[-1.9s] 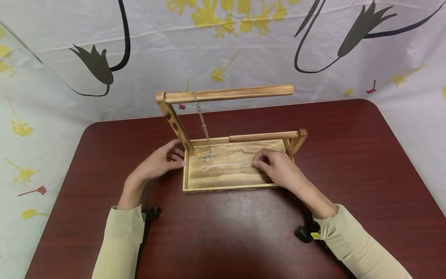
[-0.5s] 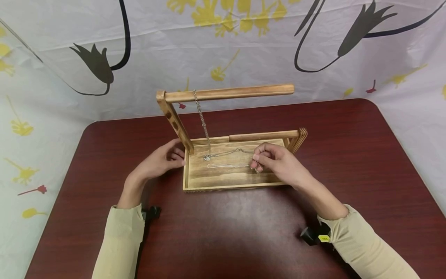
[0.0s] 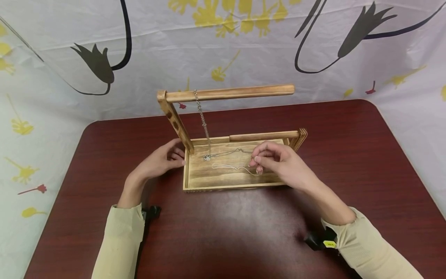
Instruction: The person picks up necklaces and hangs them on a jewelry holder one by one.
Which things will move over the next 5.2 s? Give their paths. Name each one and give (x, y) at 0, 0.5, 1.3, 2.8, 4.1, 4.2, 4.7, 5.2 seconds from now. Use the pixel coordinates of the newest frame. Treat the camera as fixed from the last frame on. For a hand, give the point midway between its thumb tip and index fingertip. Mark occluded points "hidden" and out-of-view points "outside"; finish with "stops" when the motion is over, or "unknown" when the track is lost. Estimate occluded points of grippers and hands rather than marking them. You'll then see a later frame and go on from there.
bright silver snake chain: (240, 168) (249, 171) (261, 167) (288, 159) (319, 144) (318, 142) (327, 137) (327, 130)
right hand: (258, 159) (256, 160) (262, 158) (297, 145) (335, 125) (336, 123) (346, 113) (347, 105)

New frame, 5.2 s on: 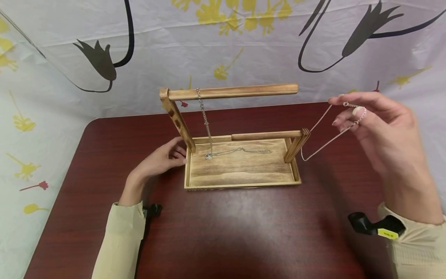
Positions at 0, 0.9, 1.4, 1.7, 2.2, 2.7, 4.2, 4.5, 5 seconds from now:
bright silver snake chain: (331, 130) (316, 108) (310, 100) (310, 97) (306, 88) (294, 91) (261, 106) (257, 108) (250, 112)
right hand: (352, 105) (331, 76) (327, 65) (325, 61) (320, 50) (306, 52) (265, 78) (260, 79) (249, 83)

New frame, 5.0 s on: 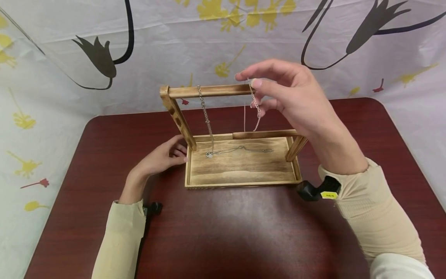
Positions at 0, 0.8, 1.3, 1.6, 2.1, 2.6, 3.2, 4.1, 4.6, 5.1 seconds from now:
bright silver snake chain: (252, 110) (234, 115) (224, 124) (223, 116) (217, 120) (219, 119) (220, 114) stops
right hand: (251, 81) (230, 96) (221, 102) (219, 106) (222, 109) (226, 111) (233, 117) (246, 112) (253, 119) (258, 128)

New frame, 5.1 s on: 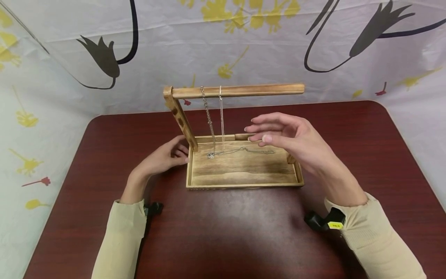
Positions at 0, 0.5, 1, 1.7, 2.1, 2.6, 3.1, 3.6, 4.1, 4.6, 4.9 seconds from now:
right hand: (261, 130) (263, 140) (263, 149) (260, 155) (257, 159) (257, 158) (258, 155) (256, 152) (255, 149) stops

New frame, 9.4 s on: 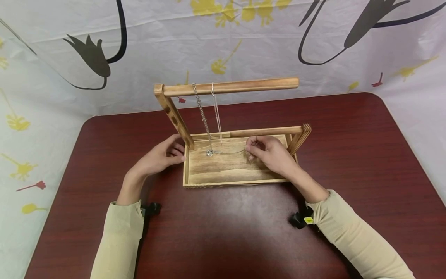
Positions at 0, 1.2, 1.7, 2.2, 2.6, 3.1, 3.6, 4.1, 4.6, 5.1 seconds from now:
thin dark chain necklace with pendant: (233, 153) (235, 154) (238, 156) (246, 159) (251, 158) (258, 156) (264, 156) (272, 155) (279, 153) (289, 148)
right hand: (250, 149) (247, 152) (250, 154) (250, 154) (253, 152) (261, 147) (271, 144) (283, 144) (294, 141) (308, 140)

